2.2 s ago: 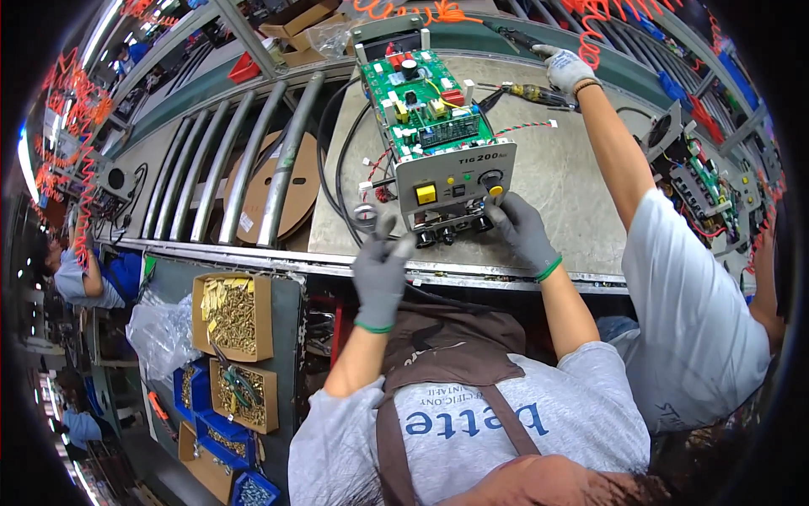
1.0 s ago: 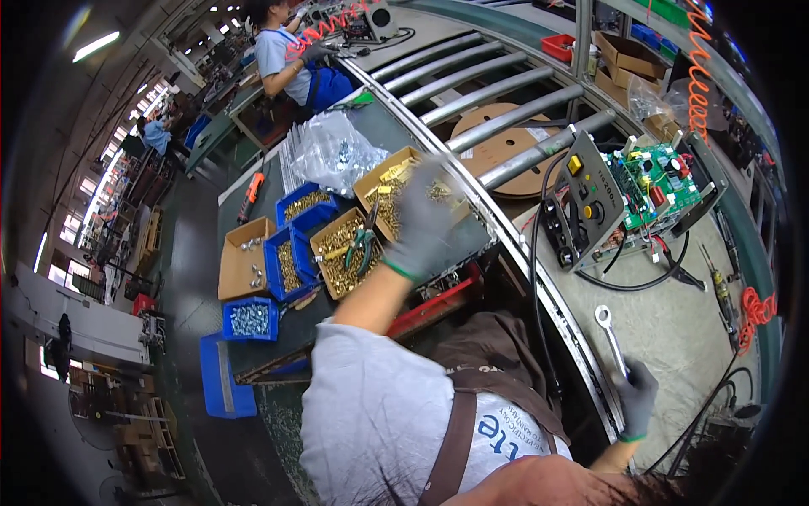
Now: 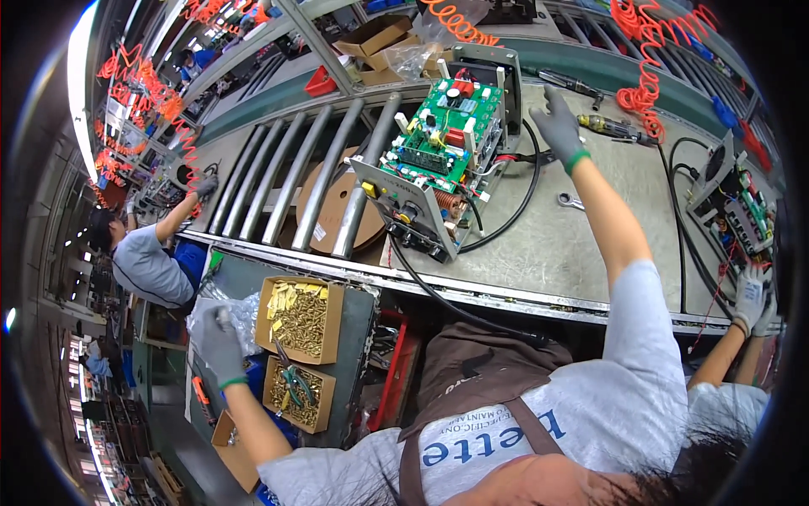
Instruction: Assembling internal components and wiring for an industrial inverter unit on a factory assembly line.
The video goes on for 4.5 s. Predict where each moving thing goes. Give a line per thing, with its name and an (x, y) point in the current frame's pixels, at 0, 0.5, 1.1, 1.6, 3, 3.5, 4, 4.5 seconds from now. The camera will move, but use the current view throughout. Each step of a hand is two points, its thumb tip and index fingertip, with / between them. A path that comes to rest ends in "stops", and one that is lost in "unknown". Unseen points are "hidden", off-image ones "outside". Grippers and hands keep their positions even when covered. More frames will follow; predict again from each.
inverter unit with green circuit board: (442, 145) (458, 157) (450, 153) (451, 150) stops
small silver bolt with washers: hidden (420, 285) (457, 282) (452, 255) hidden hidden hidden hidden
left hand: (224, 312)/(218, 309) (401, 272)/(425, 268) (441, 286)/(458, 280) (436, 254)/(433, 243) (441, 247)/(443, 242) (428, 246)/(431, 250) stops
right hand: (536, 103)/(543, 88) (547, 115)/(549, 107) (467, 289)/(466, 277) (466, 257)/(461, 249) (459, 258)/(456, 253) (454, 257)/(453, 249) (459, 265)/(461, 256) (455, 266)/(457, 259)

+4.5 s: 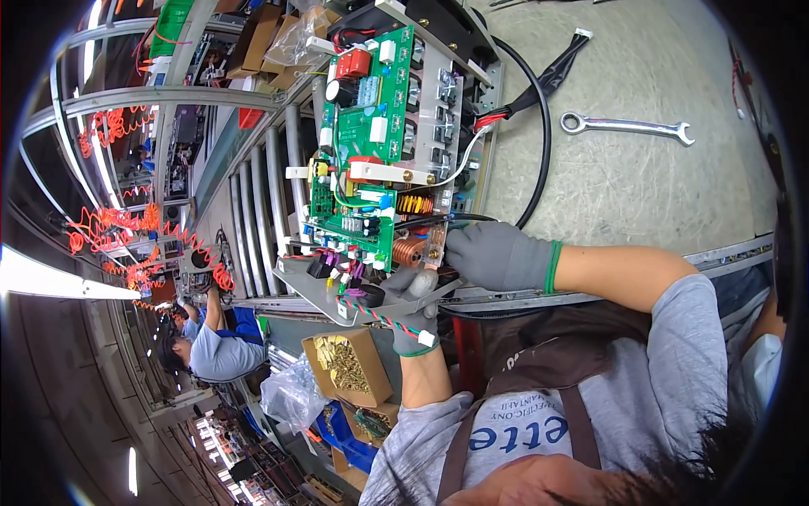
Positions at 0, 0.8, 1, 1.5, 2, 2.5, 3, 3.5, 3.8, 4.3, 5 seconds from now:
small silver bolt with washers: hidden (451, 251) (453, 255) (453, 241) (452, 227) (462, 237) (494, 240) (449, 265) (451, 269) hidden hidden
left hand: (421, 269)/(428, 275) (434, 273)/(432, 263) (436, 270)/(433, 270) (428, 272)/(431, 268) (432, 276)/(423, 258) (440, 271)/(439, 269) (441, 271)/(439, 262) (433, 275)/(433, 268) (434, 270)/(436, 273) (417, 268)/(427, 273) (412, 265)/(425, 265)
right hand: (466, 270)/(466, 259) (463, 251)/(460, 235) (459, 264)/(466, 253) (452, 258)/(463, 253) (440, 234)/(447, 225) (455, 248)/(457, 233) (488, 247)/(478, 220) (460, 267)/(455, 251) (463, 272)/(457, 262) (463, 272)/(458, 265) (463, 270)/(452, 264)

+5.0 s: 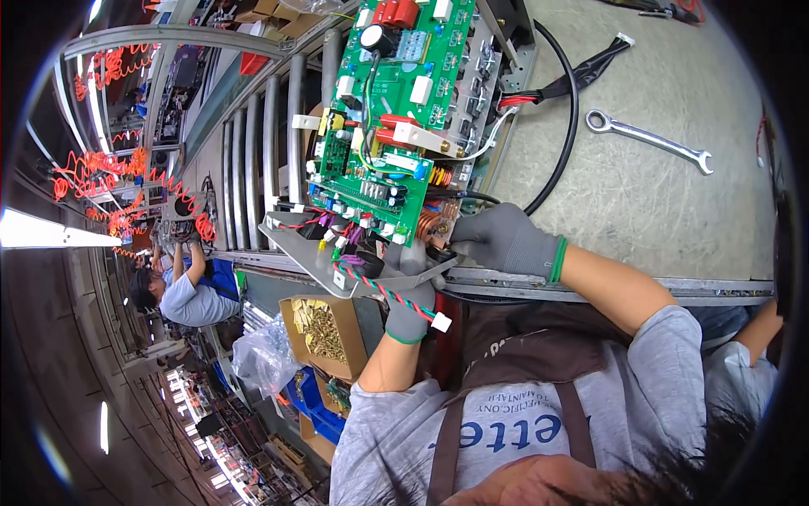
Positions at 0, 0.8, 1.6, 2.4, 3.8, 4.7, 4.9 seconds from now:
left hand: (409, 236)/(421, 238) (402, 238)/(405, 218) (409, 247)/(422, 218) (406, 241)/(422, 221) (409, 241)/(419, 218) (412, 245)/(428, 232) (419, 246)/(429, 232)
right hand: (461, 249)/(450, 241) (460, 253)/(448, 245) (452, 235)/(459, 236) (451, 243)/(454, 234) (453, 239)/(464, 233) (450, 240)/(462, 236) (445, 234)/(461, 229)

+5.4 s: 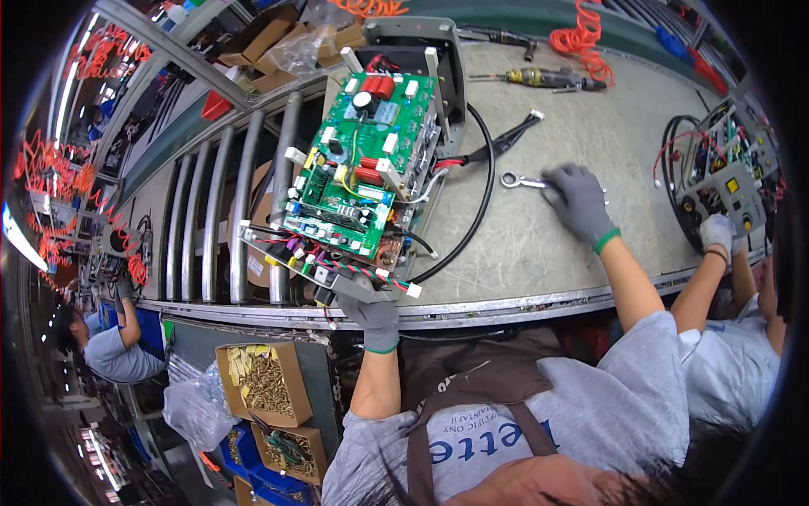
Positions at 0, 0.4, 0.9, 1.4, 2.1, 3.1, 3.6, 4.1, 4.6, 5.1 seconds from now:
inverter unit with green circuit board: (367, 164) (356, 161) (363, 170) (355, 158) (360, 205) (349, 168) (350, 171) (345, 171) stops
black pneumatic angle ratchet with orange hose: (503, 38) (503, 38) (483, 32) (536, 17) (516, 336) (472, 298) (452, 289) stops
left hand: (359, 280)/(358, 269) (356, 284)/(352, 277) (342, 311)/(342, 296) (361, 290)/(347, 280) (505, 366)/(503, 325) (385, 297)/(360, 271) (396, 290)/(377, 272) (390, 286)/(365, 272) (366, 302)/(345, 274) (360, 295)/(333, 267)
right hand: (548, 194)/(548, 175) (522, 84)/(522, 72) (498, 47)/(499, 30) (544, 59)/(557, 45) (562, 340)/(559, 305) (470, 322)/(480, 302) (456, 334)/(467, 290) stops

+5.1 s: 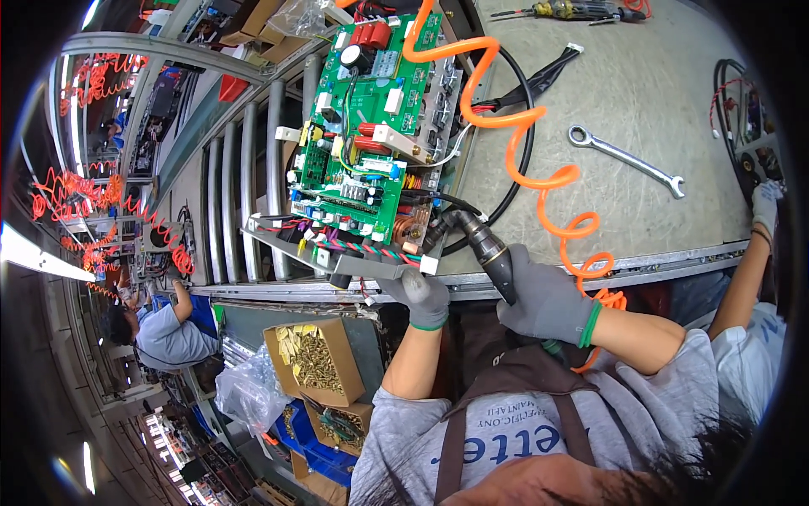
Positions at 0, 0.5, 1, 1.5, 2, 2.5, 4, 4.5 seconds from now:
inverter unit with green circuit board: (367, 133) (373, 130) (373, 130) (373, 130) (373, 130) (365, 138) (347, 200) (383, 127)
silver combination wrench: (627, 158) (627, 158) (626, 153) (608, 166) (506, 259) (432, 301) hidden (464, 255)
black pneumatic angle ratchet with orange hose: (494, 259) (531, 316) (386, 382) (384, 332) (378, 341) hidden (440, 220) (440, 220)
left hand: (401, 266)/(372, 236) (494, 312)/(451, 273) (413, 348)/(394, 332) (412, 300)/(383, 296) (442, 332)/(431, 322) (435, 279)/(396, 260) (436, 318)/(394, 283) (443, 231)/(424, 221)
right hand: (507, 303)/(518, 262) (568, 314)/(566, 289) (659, 177)/(649, 150) (629, 205)/(630, 190) (507, 245)/(490, 280) (479, 245)/(410, 270) (454, 282)/(436, 251) (499, 272)/(498, 232)

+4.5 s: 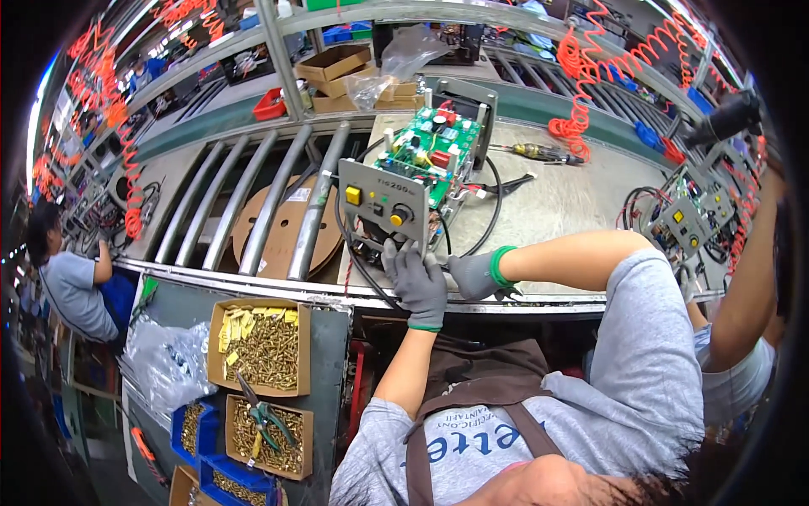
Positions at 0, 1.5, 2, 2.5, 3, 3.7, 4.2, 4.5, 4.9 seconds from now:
silver combination wrench: (447, 267) (535, 254) stops
yellow and black pneumatic screwdriver: (541, 153) (541, 153) (541, 153) (541, 153) (541, 153) (569, 180) (590, 203) (583, 256) (517, 323)
left hand: (430, 255)/(416, 246) (374, 261)/(350, 242) (486, 237)/(481, 220) (486, 224)/(475, 210) (488, 224)/(474, 209) (307, 328)/(292, 320) (278, 354)/(274, 360) (273, 351)/(265, 353) (418, 287)/(413, 275)
right hand: (465, 292)/(463, 270) (493, 175)/(496, 173) (515, 209)/(509, 201) (494, 210)/(494, 209) (518, 204)/(510, 204) (539, 166)/(546, 157) (585, 197)/(580, 203) (591, 276)/(581, 258) (530, 346)/(522, 323)

